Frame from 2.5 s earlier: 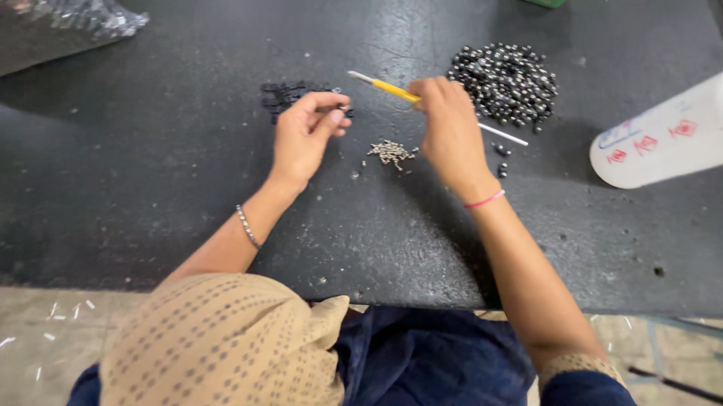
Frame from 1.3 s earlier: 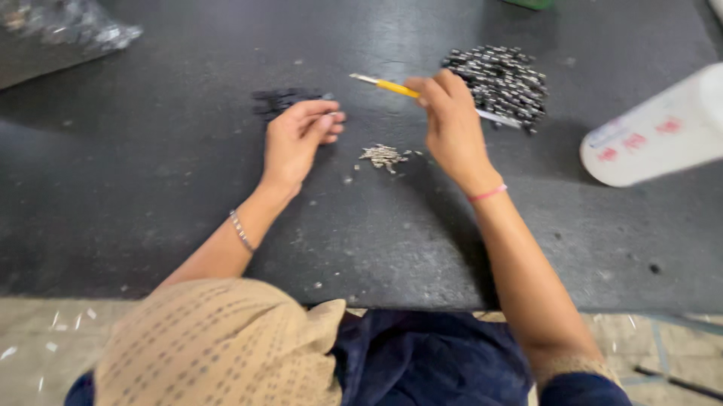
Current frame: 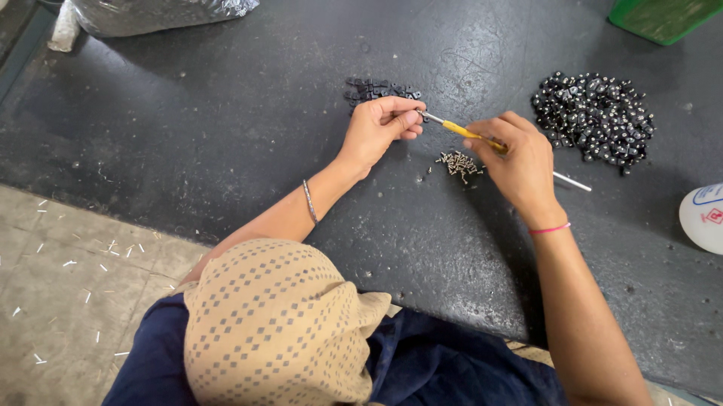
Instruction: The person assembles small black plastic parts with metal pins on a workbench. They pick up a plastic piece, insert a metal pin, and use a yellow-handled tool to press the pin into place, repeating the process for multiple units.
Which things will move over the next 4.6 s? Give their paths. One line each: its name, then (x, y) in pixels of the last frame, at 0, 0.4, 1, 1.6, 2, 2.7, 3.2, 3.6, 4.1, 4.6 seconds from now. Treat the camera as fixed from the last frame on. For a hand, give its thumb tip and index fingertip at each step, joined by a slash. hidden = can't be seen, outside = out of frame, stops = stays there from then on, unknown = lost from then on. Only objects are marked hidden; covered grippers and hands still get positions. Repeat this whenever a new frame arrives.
yellow-handled metal tool: (504, 149) (506, 147) (506, 146) (508, 146) (507, 146) (506, 147) (508, 147) (508, 151) (532, 154) (532, 152)
small black plastic part: (420, 113) (421, 120) (423, 119) (422, 117) (423, 117) (423, 117) (424, 118) (424, 120) (423, 116) (440, 142)
left hand: (414, 114)/(422, 107) (419, 122)/(426, 113) (422, 122)/(429, 114) (421, 121)/(427, 114) (422, 124)/(427, 112) (420, 122)/(428, 112) (420, 122)/(427, 113) (421, 124)/(429, 114) (414, 117)/(426, 102) (428, 135)/(434, 103)
right hand: (464, 143)/(470, 130) (476, 135)/(472, 130) (482, 130)/(482, 129) (473, 144)/(485, 134) (472, 144)/(486, 133) (472, 139)/(479, 131) (473, 142)/(483, 132) (468, 143)/(477, 133) (498, 127)/(505, 117) (460, 146)/(461, 135)

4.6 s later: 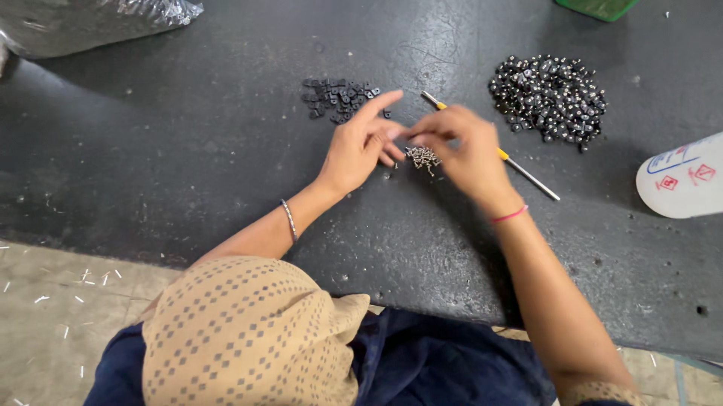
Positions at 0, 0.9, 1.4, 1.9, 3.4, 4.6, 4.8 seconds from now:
small black plastic part: (403, 136) (463, 157) hidden hidden hidden hidden hidden
small black plastic part: hidden hidden (376, 125) (402, 132) (417, 135) (390, 105) (395, 108)
left hand: (391, 130)/(394, 98) (368, 126)/(373, 122) (370, 125)/(377, 114) (396, 136)/(397, 130) (410, 145)/(413, 139) (387, 111)/(389, 104) (390, 115)/(397, 104)
right hand: (424, 139)/(423, 128) (470, 162)/(465, 147) (465, 159)/(464, 155) (440, 133)/(440, 125) (426, 136)/(428, 128) (404, 171)/(396, 164) (403, 168)/(399, 163)

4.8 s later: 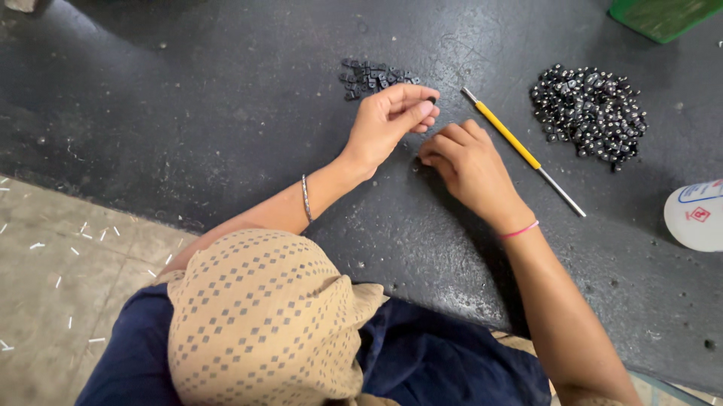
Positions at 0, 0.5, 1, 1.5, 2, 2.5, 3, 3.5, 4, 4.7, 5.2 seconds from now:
small black plastic part: (432, 100) (439, 110) (445, 120) (448, 127) (446, 125) (447, 127) (448, 135) (449, 138) hidden hidden hidden
left hand: (426, 106)/(434, 96) (432, 119)/(434, 110) (438, 128)/(438, 123) (442, 134)/(441, 129) (442, 133)/(439, 128) (441, 135)/(441, 130) (442, 144)/(441, 138) (444, 146)/(441, 142) (387, 75)/(401, 61) (401, 112)/(411, 111) (393, 115)/(411, 112)
right hand: (431, 163)/(428, 156) (462, 124)/(461, 113) (457, 130)/(460, 124) (455, 132)/(458, 126) (453, 130)/(457, 122) (456, 128)/(460, 122) (455, 137)/(453, 127) (454, 136)/(455, 132) (598, 97)/(596, 78) (507, 111)/(504, 106) (502, 116)/(497, 110)

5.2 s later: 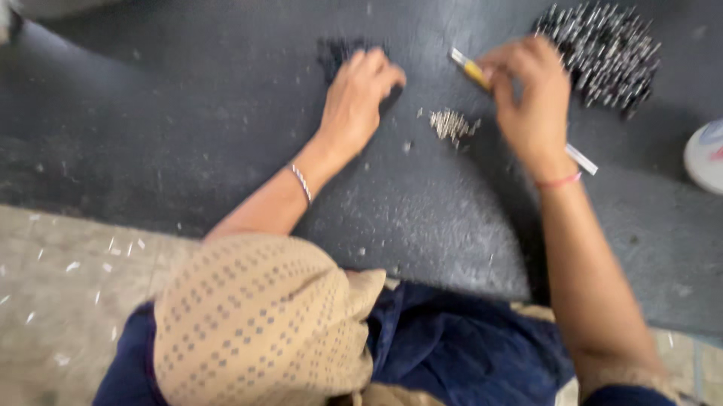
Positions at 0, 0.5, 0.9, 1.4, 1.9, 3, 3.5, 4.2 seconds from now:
small black plastic part: hidden hidden hidden hidden hidden (425, 93) (441, 96) (446, 102)
left hand: (380, 90)/(398, 83) (380, 91)/(402, 82) (383, 91)/(402, 83) (381, 93)/(401, 84) (386, 82)/(405, 72) (417, 97)/(428, 80) (430, 104)/(435, 94) (437, 112)/(440, 104)

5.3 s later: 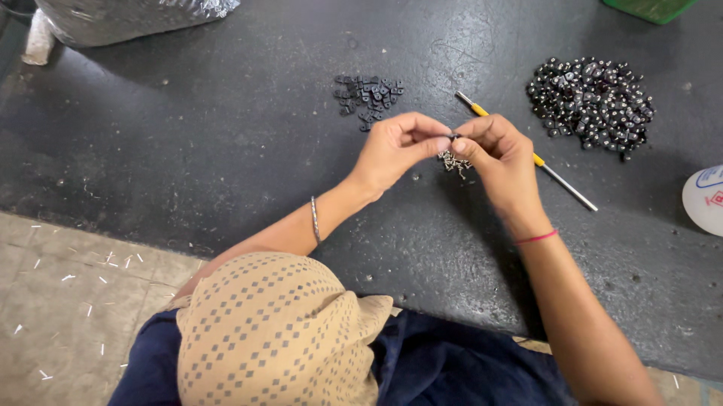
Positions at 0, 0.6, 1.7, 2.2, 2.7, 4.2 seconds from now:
small black plastic part: (453, 136) (424, 107) (432, 121) (436, 123) (445, 134) (449, 133)
left hand: (441, 142)/(443, 131) (421, 115)/(427, 107) (428, 125)/(430, 121) (430, 130)/(434, 121) (434, 138)/(435, 136) (434, 137)/(441, 130)
right hand: (461, 140)/(464, 134) (428, 155)/(433, 141) (431, 150)/(440, 143) (454, 134)/(462, 128) (450, 140)/(459, 133) (456, 139)/(461, 137)

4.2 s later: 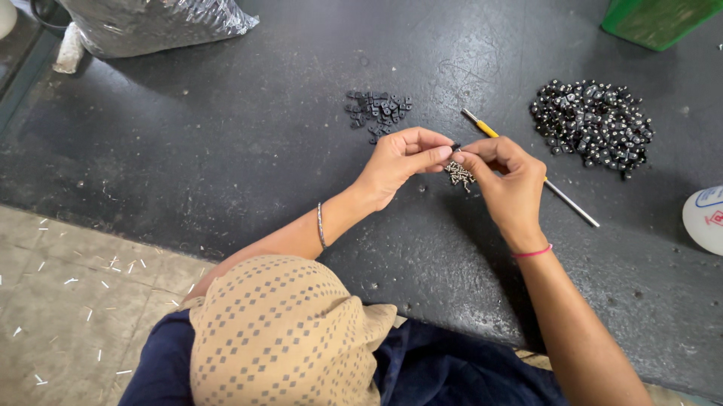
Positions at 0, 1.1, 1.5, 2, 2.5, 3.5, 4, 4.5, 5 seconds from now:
yellow-handled metal tool: (531, 168) (531, 168) (531, 168) (531, 168) (531, 168) (517, 158) (513, 158) (511, 163) (511, 163)
small black plastic part: (455, 148) (454, 156) (455, 162) (453, 162) (457, 153) (423, 117) (426, 120) (427, 126) (431, 129)
left hand: (441, 151)/(447, 145) (444, 161)/(446, 155) (447, 166)/(447, 162) (445, 169)/(445, 165) (447, 166)/(454, 146) (416, 121)/(427, 113) (418, 124)/(428, 117) (422, 131)/(429, 122) (426, 136)/(432, 126)
right hand: (462, 154)/(466, 152) (459, 157)/(466, 150) (461, 162)/(462, 156) (456, 162)/(460, 161) (467, 153)/(461, 153) (490, 141)/(493, 132) (477, 149)/(482, 137) (484, 151)/(483, 144) (482, 153)/(487, 149)

